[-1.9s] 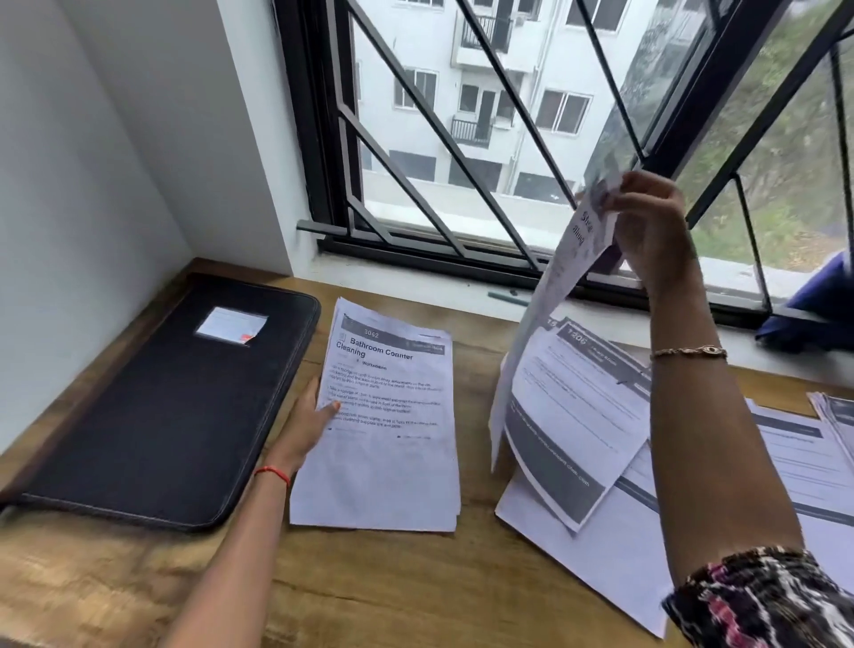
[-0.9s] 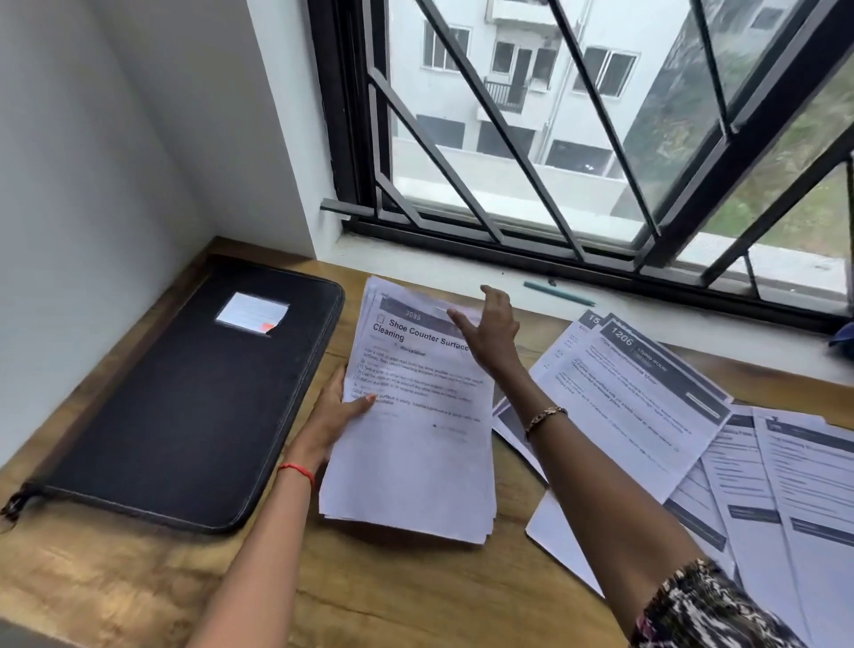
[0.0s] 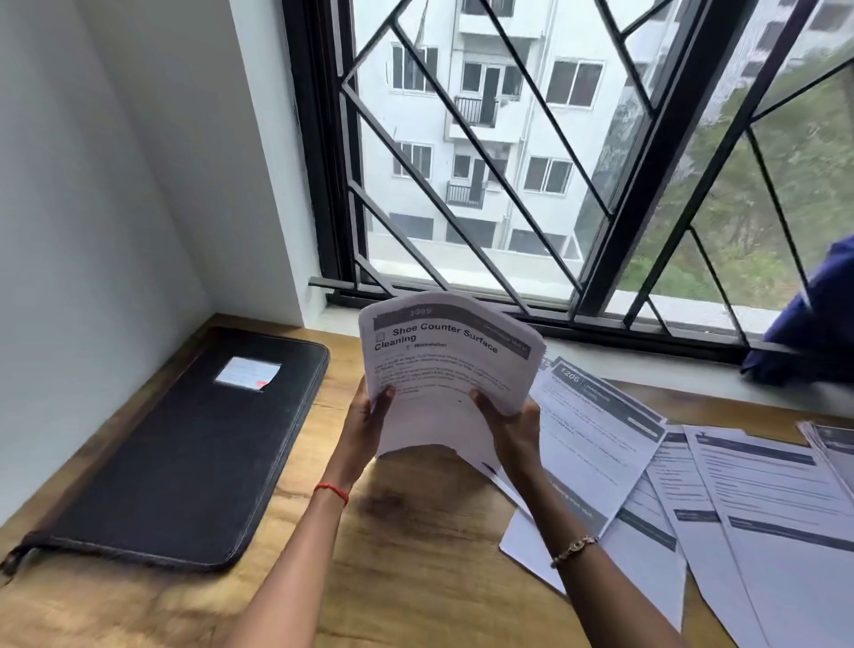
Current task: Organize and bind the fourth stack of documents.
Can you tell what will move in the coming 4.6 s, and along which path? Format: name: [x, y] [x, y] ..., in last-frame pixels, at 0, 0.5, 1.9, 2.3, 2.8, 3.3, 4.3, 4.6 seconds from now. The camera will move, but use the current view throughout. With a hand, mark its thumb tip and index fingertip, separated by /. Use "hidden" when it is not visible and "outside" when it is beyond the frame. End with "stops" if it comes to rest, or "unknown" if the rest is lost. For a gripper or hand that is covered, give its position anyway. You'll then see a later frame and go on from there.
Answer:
stack of counter cleaning documents: [443, 374] [451, 392] outside outside [737, 620] [610, 588] [544, 563] [542, 558]
small blue and silver stapler: hidden hidden outside outside [744, 444] [578, 423] [510, 424] [500, 427]
left hand: [396, 383]/[399, 370] [397, 388]/[411, 378] [729, 490]/[726, 486] [705, 491]/[711, 492] [657, 466]/[659, 462] [553, 451]/[558, 445] [507, 430]/[510, 452] [521, 447]/[514, 445]
right hand: [473, 391]/[483, 383] [483, 398]/[487, 398] outside outside [754, 455]/[731, 425] [594, 435]/[573, 420] [516, 443]/[510, 432] [510, 438]/[503, 429]

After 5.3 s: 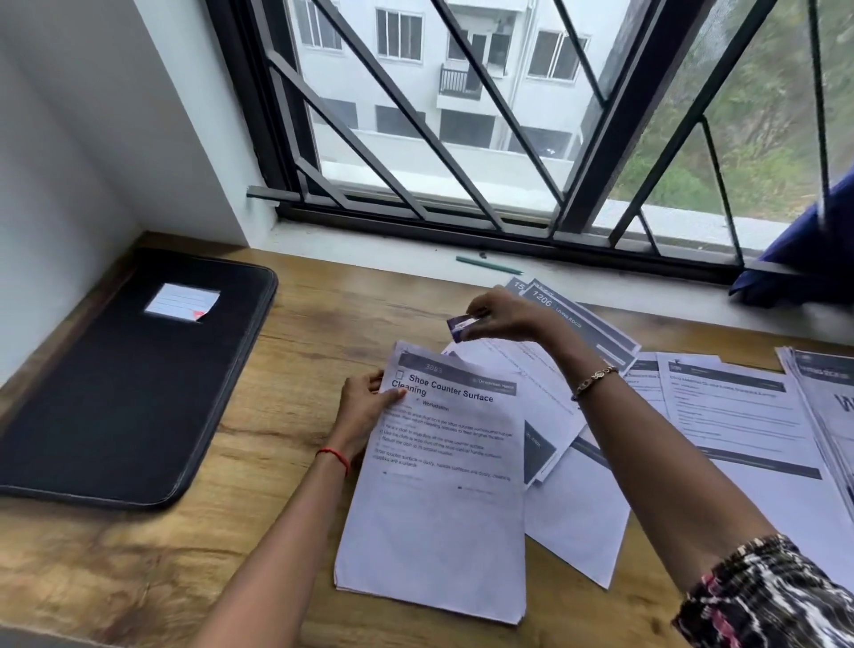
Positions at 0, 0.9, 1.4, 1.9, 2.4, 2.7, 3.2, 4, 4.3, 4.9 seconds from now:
stack of counter cleaning documents: [440, 481] [615, 394] outside outside outside stops
stack of documents with thin dark stripes: [747, 448] [747, 448] [747, 448] [747, 448] [769, 491] [760, 482] [712, 482] [746, 485] [755, 492] [766, 485]
stack of documents headed 1206: [540, 374] [540, 374] [540, 374] [540, 374] [540, 374] [540, 374] [540, 374] [540, 374] [540, 374] [700, 446]
small blue and silver stapler: [463, 326] [762, 397] outside outside outside [811, 425] [724, 437] [840, 440] [853, 447] [847, 449]
left hand: [407, 394]/[400, 379] [532, 317]/[532, 307] [768, 430]/[770, 402] [842, 426]/[827, 401] [806, 411]/[766, 380] [688, 410]/[632, 388] [649, 427]/[615, 392] [659, 403]/[657, 385] [654, 400]/[658, 401] [707, 434]/[678, 415]
right hand: [457, 337]/[474, 332] [686, 419]/[730, 406] outside outside outside [821, 433]/[798, 418] [737, 452]/[720, 445] [777, 434]/[816, 451] [782, 440]/[827, 454] [788, 455]/[826, 462]

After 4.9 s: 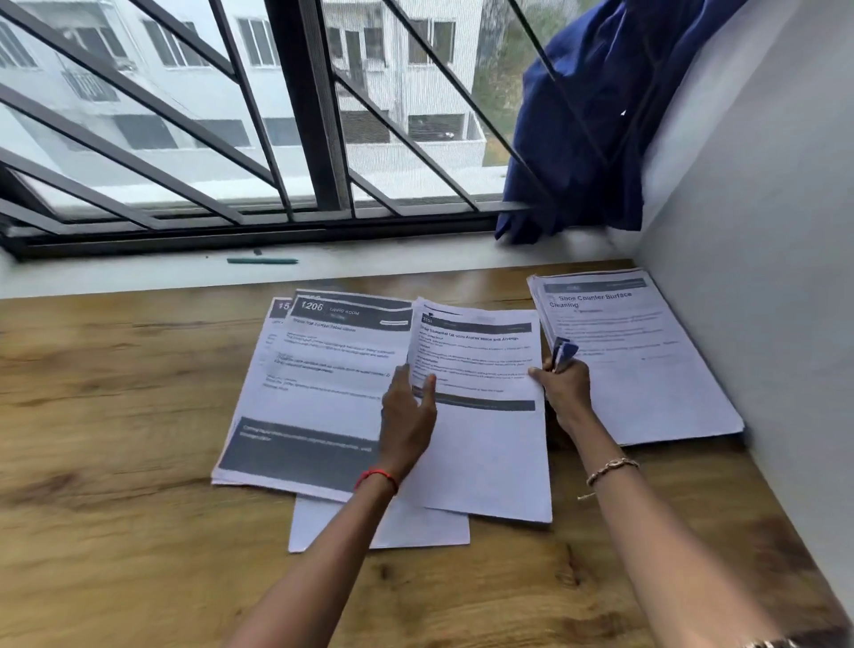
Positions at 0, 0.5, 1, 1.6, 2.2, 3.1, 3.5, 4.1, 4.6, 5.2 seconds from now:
stack of documents with thin dark stripes: [480, 408] [450, 406] [380, 421] [408, 425] [393, 444] [328, 310] [335, 299] [349, 319] [384, 408] [390, 388]
stack of documents headed 1206: [320, 394] [256, 383] [205, 380] stops
loose white printed sheets: [394, 524] [394, 524] [304, 501] [342, 472] hidden hidden hidden hidden hidden hidden
small blue and silver stapler: [562, 354] [547, 348] [485, 348] [497, 345] [474, 364] [501, 284] [498, 296] [493, 295] [474, 352] [480, 328]
left hand: [428, 375]/[415, 363] [361, 392]/[351, 361] [317, 406]/[319, 393] [365, 393]/[360, 375] [364, 386]/[365, 371] [333, 273]/[309, 253] [319, 286]/[291, 243] [322, 292]/[297, 239] [342, 373]/[349, 334] [350, 342]/[353, 352]
right hand: [527, 373]/[545, 371] [511, 367]/[526, 366] [461, 371]/[471, 369] [473, 371]/[486, 363] [459, 388]/[479, 362] [464, 283]/[469, 285] [463, 294]/[466, 305] [468, 298]/[477, 296] [467, 372]/[464, 357] [474, 345]/[485, 341]

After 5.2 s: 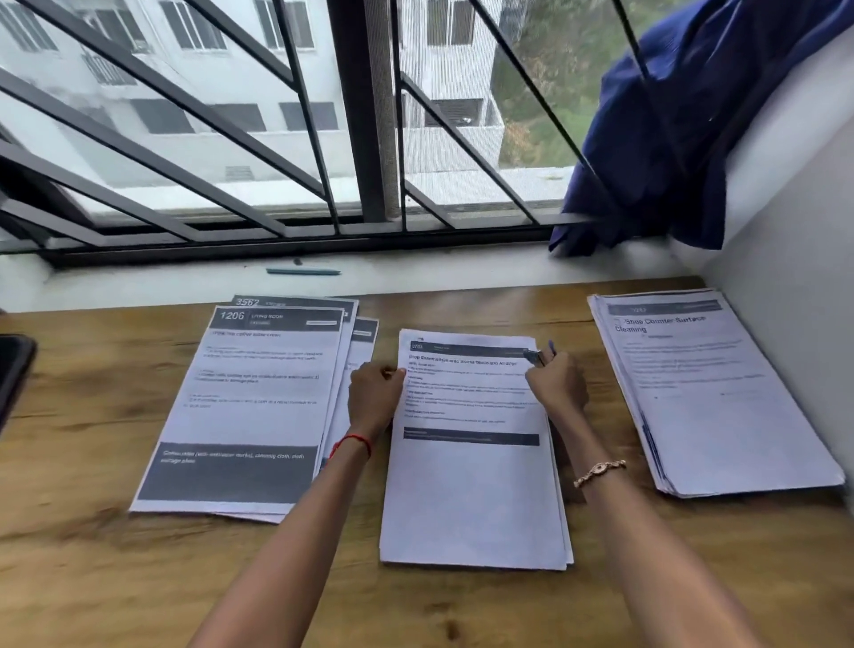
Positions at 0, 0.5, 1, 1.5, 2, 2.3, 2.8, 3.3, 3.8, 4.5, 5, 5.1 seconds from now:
stack of documents with thin dark stripes: [474, 448] [472, 455] [470, 456] [473, 466] stops
small blue and silver stapler: [540, 355] [435, 322] [433, 320] [429, 324] [426, 310] [435, 297] [455, 285] [435, 298] [424, 318] [412, 332] [422, 323] [435, 308]
left hand: [403, 369]/[405, 379] [406, 359]/[409, 353] [401, 357]/[407, 359] [400, 352]/[399, 346] [402, 351]/[405, 347] [401, 353]/[405, 352] [401, 355]/[404, 353] [401, 355]/[406, 352] [400, 355]/[405, 351] [421, 356]/[418, 353] [425, 364]/[414, 349] [421, 379]/[406, 361]
right hand: [535, 374]/[545, 368] [424, 339]/[429, 328] [427, 339]/[436, 341] [433, 341]/[433, 345] [427, 331]/[431, 314] [434, 311]/[442, 295] [456, 286]/[449, 278] [436, 303]/[431, 295] [421, 324]/[420, 318] [407, 341]/[412, 333] [418, 327]/[414, 316] [435, 311]/[433, 297]

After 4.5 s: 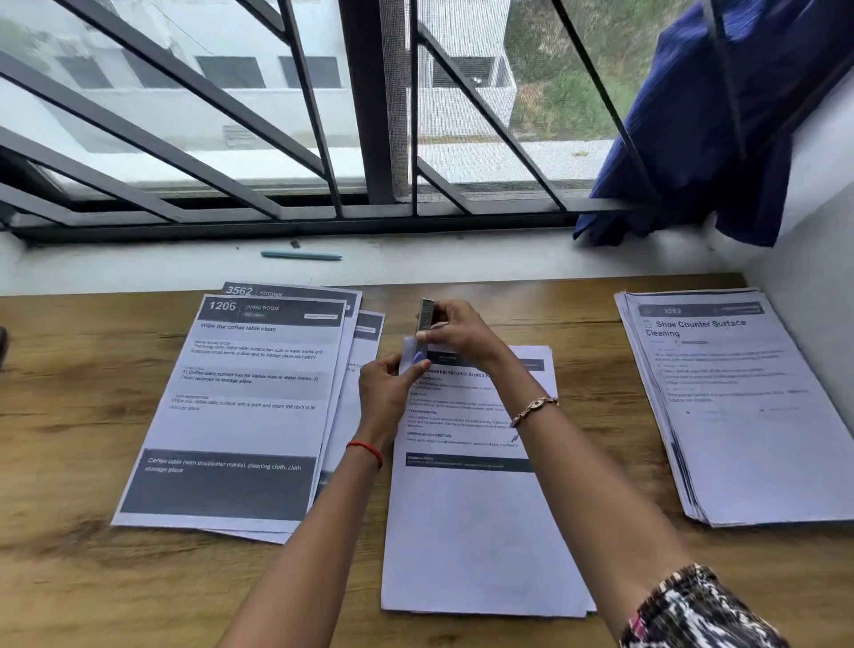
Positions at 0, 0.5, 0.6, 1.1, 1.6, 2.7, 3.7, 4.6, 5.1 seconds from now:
stack of documents with thin dark stripes: [478, 474] [483, 472] [483, 473] [494, 424] [582, 383] [724, 381] stops
stack of documents headed 1206: [243, 409] [243, 409] [243, 409] [243, 409] [243, 409] [243, 409] [265, 431] [309, 335] [344, 404]
small blue and silver stapler: [420, 331] [432, 321] [447, 305] [623, 337] [758, 395] [723, 308] [345, 393] [436, 361] [448, 383]
left hand: [430, 360]/[427, 356] [435, 370]/[423, 352] [430, 386]/[414, 364] [447, 360]/[441, 331] [549, 330]/[530, 301] [525, 335]/[529, 310] [211, 376]/[216, 380] [218, 343]/[233, 328] [260, 371]/[271, 360]
right hand: [415, 341]/[420, 332] [427, 326]/[423, 314] [447, 310]/[445, 292] [605, 321]/[609, 332] [706, 399]/[738, 392] [707, 317]/[716, 314] [320, 389]/[333, 386] [395, 339]/[418, 364] [427, 384]/[435, 389]

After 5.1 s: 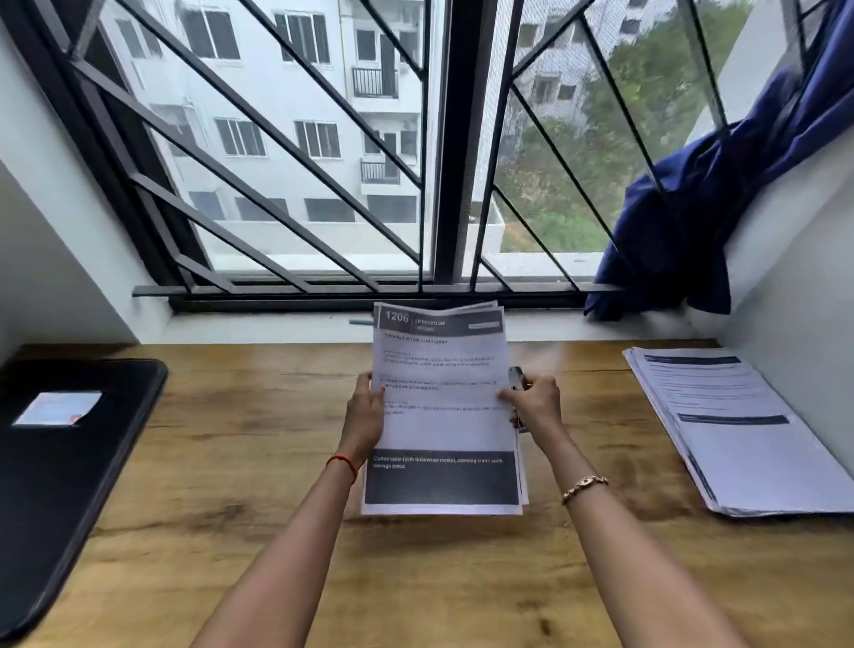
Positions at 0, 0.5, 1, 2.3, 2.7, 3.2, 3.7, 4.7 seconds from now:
stack of documents headed 1206: [442, 408] [438, 460] [439, 453] stops
small blue and silver stapler: [516, 393] [517, 426] [507, 411] [419, 356] [416, 357] [425, 334] [415, 341] [403, 357]
left hand: [380, 384]/[384, 380] [386, 418]/[387, 417] [381, 403]/[386, 410] [391, 392]/[390, 390] [391, 391]/[391, 386] [393, 385]/[390, 381] [394, 386]/[394, 380] [411, 378]/[407, 378]
right hand: [500, 395]/[507, 397] [499, 425]/[507, 427] [494, 411]/[497, 412] [415, 364]/[415, 367] [411, 369]/[414, 368] [429, 319]/[418, 323] [412, 328]/[409, 334] [392, 348]/[400, 352]

